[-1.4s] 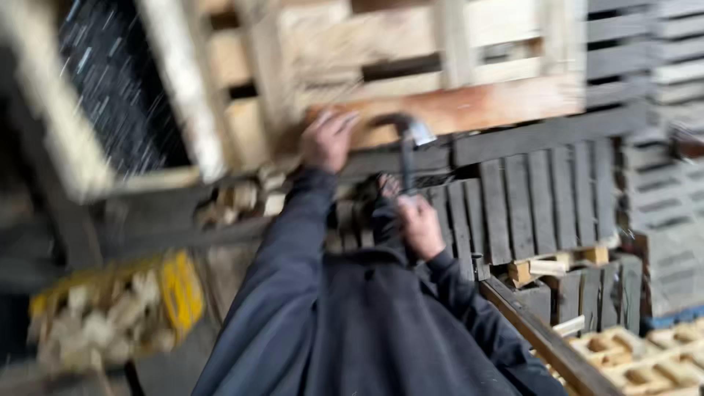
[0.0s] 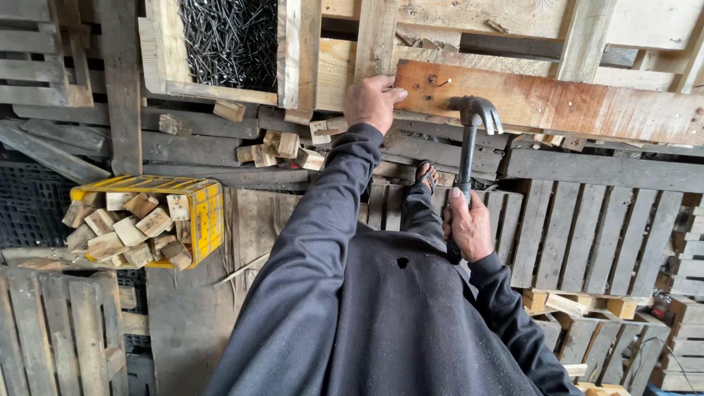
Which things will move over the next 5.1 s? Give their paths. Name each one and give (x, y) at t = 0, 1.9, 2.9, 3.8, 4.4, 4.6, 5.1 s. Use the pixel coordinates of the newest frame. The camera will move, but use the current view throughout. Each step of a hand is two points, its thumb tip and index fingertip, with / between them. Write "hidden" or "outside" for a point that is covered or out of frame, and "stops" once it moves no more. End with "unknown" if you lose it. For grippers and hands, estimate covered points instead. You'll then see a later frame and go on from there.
claw hammer with black grip: (468, 160) (567, 162) (479, 142) (475, 159) (474, 164) (471, 156) (534, 155)
reddish plank with attached blocks: (550, 107) (525, 74) (553, 103) (563, 110) (546, 105) (537, 105) (513, 91)
left hand: (405, 92)/(393, 78) (382, 60)/(376, 68) (377, 64)/(374, 68) (411, 96)/(411, 97) (414, 97)/(417, 88) (415, 98)/(416, 94) (404, 124)/(386, 49)
right hand: (456, 191)/(453, 205) (564, 160)/(548, 166) (478, 174)/(474, 187) (465, 184)/(466, 192) (464, 191)/(466, 198) (462, 196)/(465, 201) (475, 196)/(473, 191)

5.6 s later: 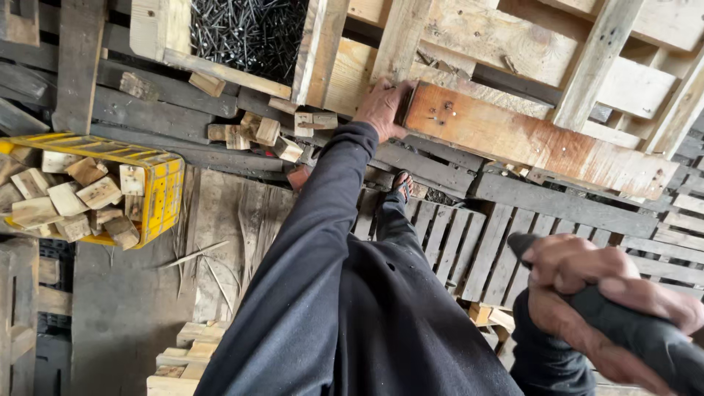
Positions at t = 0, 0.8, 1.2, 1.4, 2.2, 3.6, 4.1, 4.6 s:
claw hammer with black grip: (638, 330) (486, 154) (464, 191) (454, 187) (550, 22) hidden hidden hidden
reddish plank with attached blocks: (539, 141) (535, 151) (528, 146) (520, 141) (555, 125) (318, 339) (303, 372) (291, 386)
left hand: (406, 138)/(418, 87) (405, 138)/(415, 76) (404, 139)/(413, 75) (399, 134)/(407, 68) (401, 118)/(407, 60) (328, 306)/(323, 305) (339, 385)/(344, 382) outside/(354, 382)
right hand: (569, 294)/(550, 262) (479, 214)/(473, 217) (463, 210)/(463, 213) (432, 211)/(428, 224) (518, 110)/(521, 96) (338, 284)/(329, 283) (314, 335)/(297, 325) (286, 356)/(266, 331)

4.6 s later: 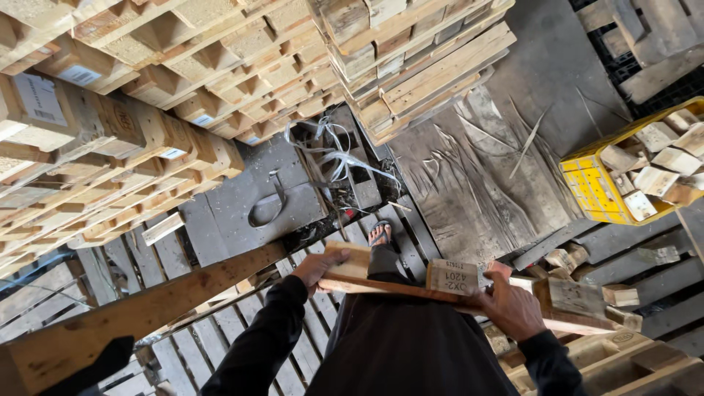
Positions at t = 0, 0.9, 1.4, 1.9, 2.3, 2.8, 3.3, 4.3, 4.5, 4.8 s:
reddish plank with attached blocks: (462, 297) outside outside outside outside outside outside hidden hidden hidden
left hand: (345, 251)/(345, 263) outside outside outside outside (357, 12)/(315, 17) (404, 204)/(395, 197) outside/(484, 388) outside outside
right hand: (468, 293)/(487, 281) outside outside outside outside outside (498, 270)/(497, 279) outside outside outside

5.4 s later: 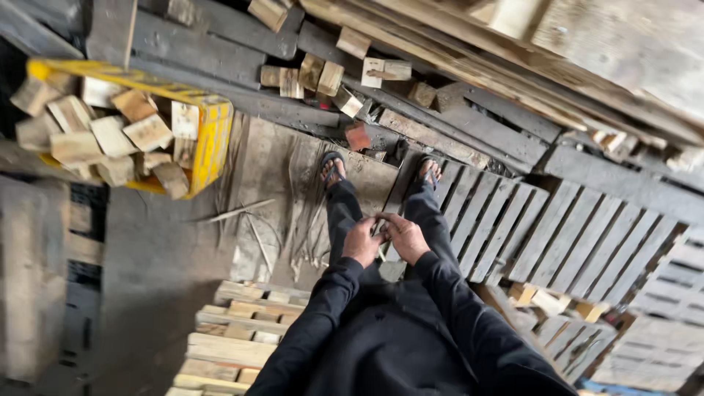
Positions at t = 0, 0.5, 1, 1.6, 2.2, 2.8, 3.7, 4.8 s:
bunch of wooden blocks: (382, 72) (382, 72) (382, 72) (378, 73) (388, 107) (515, 162) hidden hidden
left hand: (387, 230)/(377, 218) (361, 167)/(346, 161) (340, 92)/(313, 67) (362, 75)/(335, 71) (360, 120)/(340, 109) (516, 178)/(492, 139) unknown
right hand: (389, 223)/(380, 213) (381, 164)/(380, 155) (382, 91)/(381, 56) (387, 84)/(403, 62) (396, 116)/(418, 86) (555, 172)/(577, 148) outside (345, 131)/(355, 107)

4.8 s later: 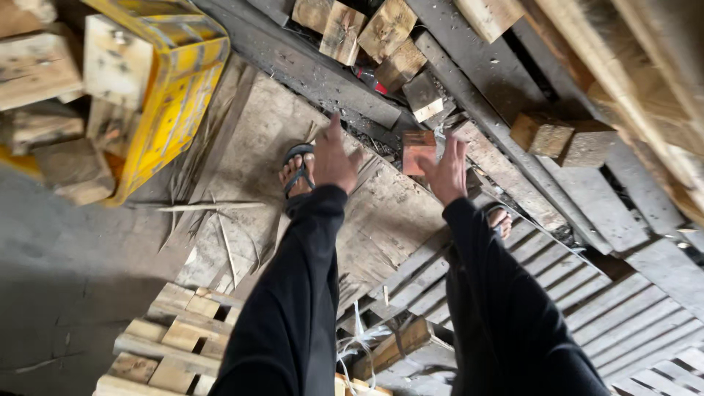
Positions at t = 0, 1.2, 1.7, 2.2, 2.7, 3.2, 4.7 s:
wooden block with pale end: (424, 97) (495, 108) (505, 64) (510, 58) (505, 58) (489, 97) (504, 77)
weathered wooden block: (400, 65) (400, 65) (429, 23) outside outside outside (388, 80)
light wooden block: (487, 15) (487, 15) (487, 15) (487, 15) (487, 15) (487, 15) (440, 116)
left hand: (375, 144)/(339, 95) (425, 94)/(385, 70) unknown
right hand: (410, 153)/(444, 118) (510, 114)/(532, 97) (510, 42)/(540, 33) (546, 63)/(553, 36) (507, 44)/(533, 23) (507, 104)/(522, 77) (522, 96)/(501, 83)

